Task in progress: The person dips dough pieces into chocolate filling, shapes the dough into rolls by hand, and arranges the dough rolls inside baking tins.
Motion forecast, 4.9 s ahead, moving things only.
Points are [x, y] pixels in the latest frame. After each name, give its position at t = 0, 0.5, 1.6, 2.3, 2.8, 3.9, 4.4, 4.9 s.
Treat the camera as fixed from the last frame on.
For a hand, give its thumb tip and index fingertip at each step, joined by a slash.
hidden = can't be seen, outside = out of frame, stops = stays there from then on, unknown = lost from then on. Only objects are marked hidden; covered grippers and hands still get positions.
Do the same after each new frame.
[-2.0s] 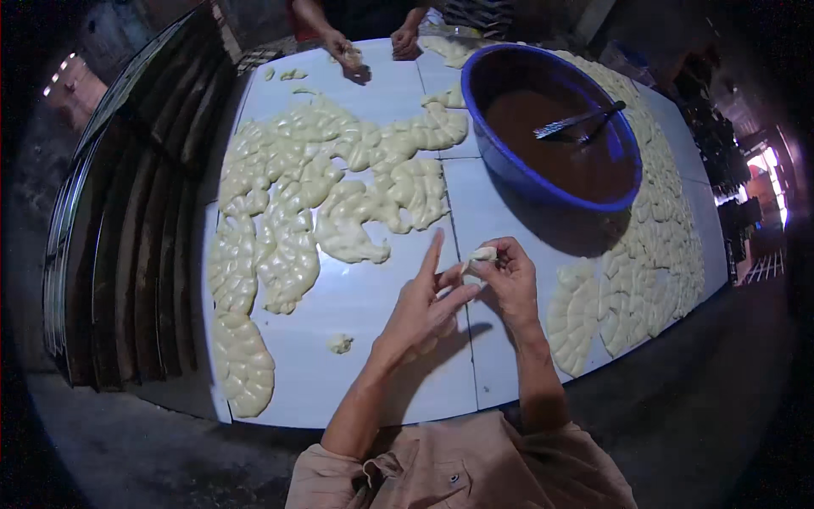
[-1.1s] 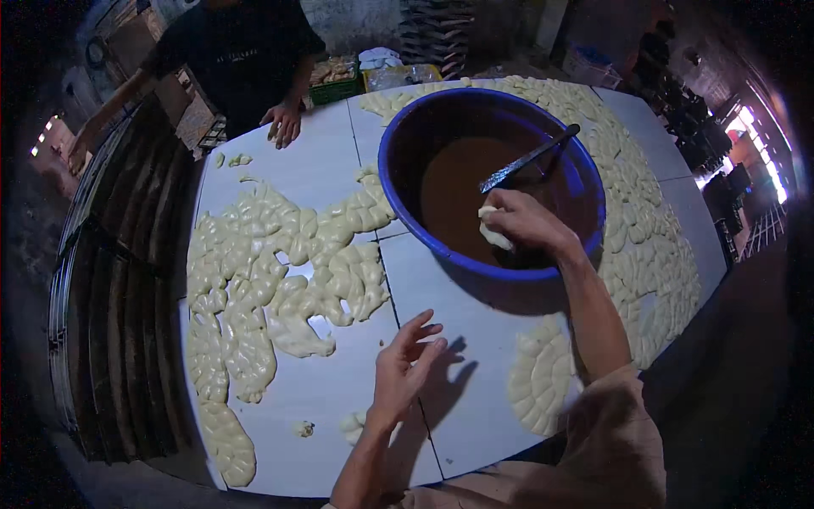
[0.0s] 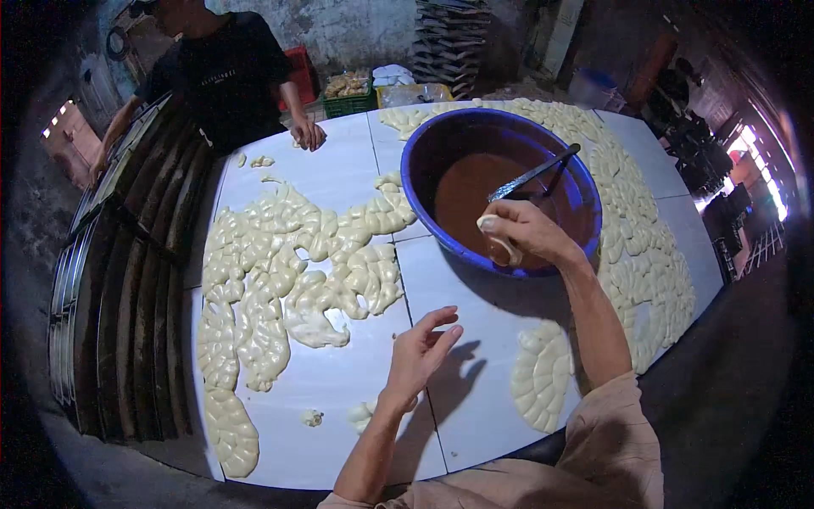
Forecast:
filled dough roll: [500, 241] [457, 299] [383, 344] [394, 354] [395, 391] stops
filled dough roll: hidden hidden hidden hidden hidden [380, 257] [397, 259] [410, 261]
left hand: [459, 328]/[452, 308] [442, 314]/[456, 299] [371, 324]/[380, 319] [381, 345]/[389, 339] [397, 413]/[374, 374] [349, 348]/[338, 325] [382, 262]/[383, 251] [379, 261]/[382, 255]
right hand: [485, 223]/[488, 228] [456, 260]/[452, 262] [391, 358]/[381, 331] [393, 340]/[400, 332] [407, 386]/[401, 379] [388, 254]/[393, 238] [399, 254]/[400, 245] [404, 257]/[409, 255]

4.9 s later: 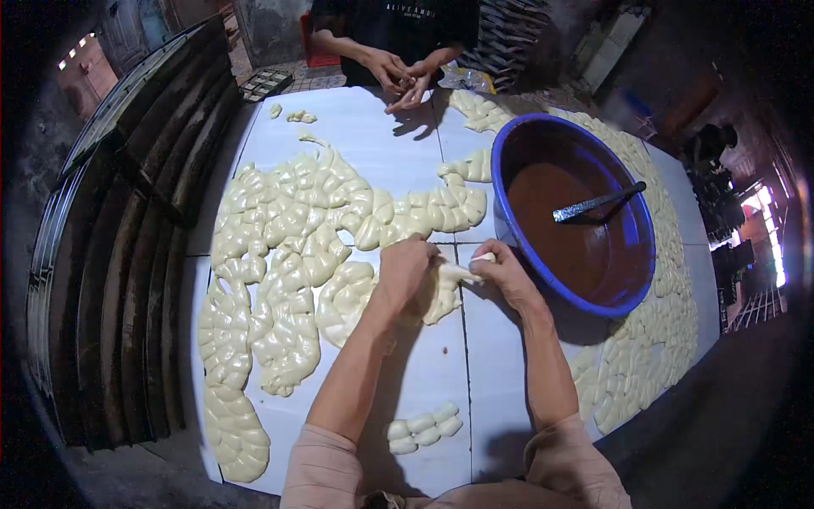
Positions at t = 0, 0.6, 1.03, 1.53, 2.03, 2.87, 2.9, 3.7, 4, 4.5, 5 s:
filled dough roll: [473, 267] [477, 270] [482, 294] [466, 324] [509, 363] [544, 271] [549, 270] [492, 333] [468, 330] [476, 344] [485, 371]
left hand: [439, 260]/[441, 253] [451, 280]/[454, 265] [452, 294]/[452, 250] [465, 331]/[459, 308] [547, 373]/[501, 304] [482, 374]/[476, 351] [487, 373]/[479, 351] [462, 329]/[468, 322] [469, 335]/[462, 320] [472, 347]/[470, 332] [473, 367]/[475, 357]
right hand: [473, 264]/[476, 262] [467, 271]/[467, 267] [503, 301]/[478, 285] [476, 321]/[484, 303] [542, 348]/[522, 342] [549, 273]/[549, 271] [551, 269]/[550, 269] [498, 351]/[497, 312] [479, 338]/[477, 325] [477, 361]/[481, 332] [484, 359]/[483, 349]

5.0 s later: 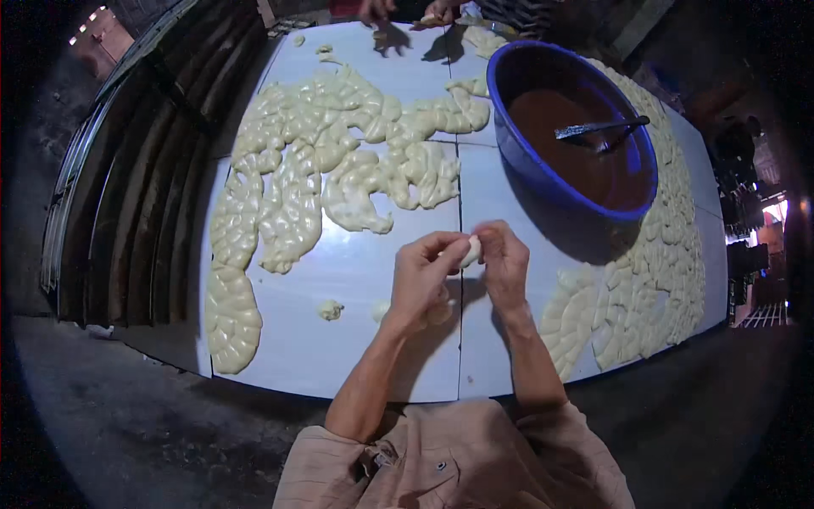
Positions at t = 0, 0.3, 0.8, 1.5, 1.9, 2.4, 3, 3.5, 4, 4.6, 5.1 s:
filled dough roll: [471, 251] [477, 280] [450, 309] [459, 305] [459, 305] [459, 305] [459, 305] [459, 305] [459, 305] hidden hidden
filled dough roll: hidden hidden hidden [436, 158] [443, 154] [449, 151] [456, 153] [463, 160] [476, 164] [512, 207] [545, 179]
left hand: [458, 242]/[462, 239] [443, 274]/[435, 248] [439, 316]/[446, 272] [416, 218]/[406, 194] [427, 159]/[423, 143] [439, 164]/[437, 150] [444, 169]/[441, 148] [449, 171]/[447, 153] [474, 172]/[465, 158] [533, 218]/[494, 158] [496, 242]/[487, 223]
right hand: [469, 235]/[470, 230] [483, 282]/[482, 267] [459, 298]/[458, 292] [444, 155]/[447, 145] [446, 145]/[446, 147] [446, 150]/[443, 141] [453, 155]/[457, 147] [451, 158]/[453, 155] [481, 156]/[472, 148] [528, 189]/[519, 182] [542, 176]/[546, 176]

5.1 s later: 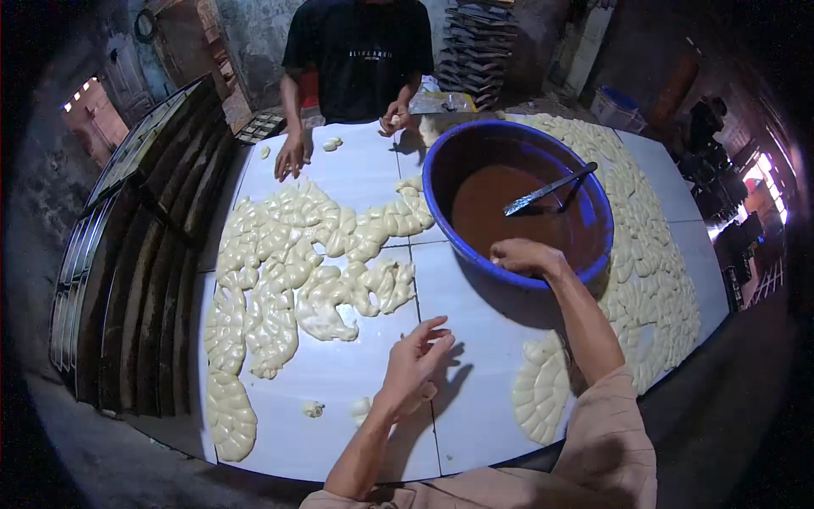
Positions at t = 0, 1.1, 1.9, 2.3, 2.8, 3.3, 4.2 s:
filled dough roll: [497, 260] [413, 307] [421, 333] [413, 354] [418, 384] hidden hidden
row of dough rolls: [394, 405] [394, 405] [394, 405] [394, 405] [394, 405] [380, 407] [220, 433]
left hand: [448, 336]/[442, 318] [409, 313]/[405, 300] [418, 340]/[419, 323] [402, 355]/[388, 334] [419, 405]/[400, 359] [386, 434]/[356, 385] [231, 440]/[211, 423]
right hand: [493, 258]/[499, 256] [418, 318]/[416, 304] [414, 319]/[424, 321] [424, 358]/[419, 337] [425, 382]/[422, 375] [412, 419]/[391, 374] [253, 433]/[240, 400]

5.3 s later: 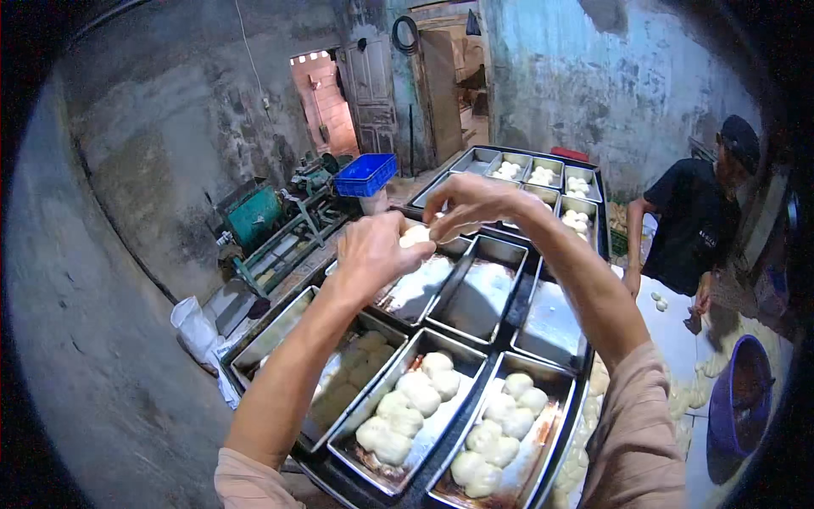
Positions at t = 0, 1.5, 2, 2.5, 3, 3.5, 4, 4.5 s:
row of dough rolls: [416, 237] [413, 283] [413, 283] hidden hidden hidden hidden hidden
left hand: [439, 251]/[404, 239] [381, 294]/[397, 266] [363, 258]/[379, 230] outside outside/[592, 496] [662, 435]/[664, 424] [675, 429]/[684, 411] [674, 432]/[675, 426]
right hand: [437, 240]/[433, 225] [518, 260]/[517, 247] [677, 420]/[678, 412] [618, 484]/[616, 481] [681, 458]/[680, 458] [682, 421]/[681, 414] [680, 431]/[683, 425] [682, 433]/[683, 429]

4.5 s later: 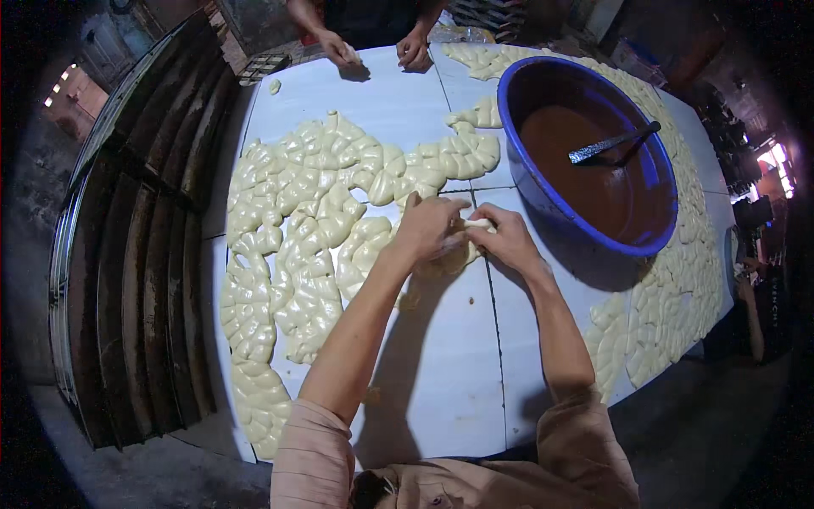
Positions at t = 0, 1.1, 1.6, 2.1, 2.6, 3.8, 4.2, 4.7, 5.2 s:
small torn dough piece: [476, 227] [482, 247] [497, 236] [517, 260] [497, 303] [439, 367] stops
small torn dough piece: hidden hidden hidden hidden [446, 227] [466, 219] [473, 224] [499, 218] [459, 341]
left hand: [458, 231]/[460, 220] [455, 227]/[454, 190] [473, 245]/[475, 238] [477, 217]/[464, 182] [410, 230]/[406, 207] [455, 233]/[447, 207] [464, 232]/[460, 220] [475, 231]/[475, 231] [471, 218]/[458, 194]
right hand: [473, 230]/[475, 222] [491, 254]/[498, 230] [496, 242]/[493, 238] [526, 257]/[539, 235] [487, 303]/[489, 289] [461, 231]/[460, 214] [474, 234]/[471, 220] [500, 228]/[496, 219] [496, 334]/[494, 302]

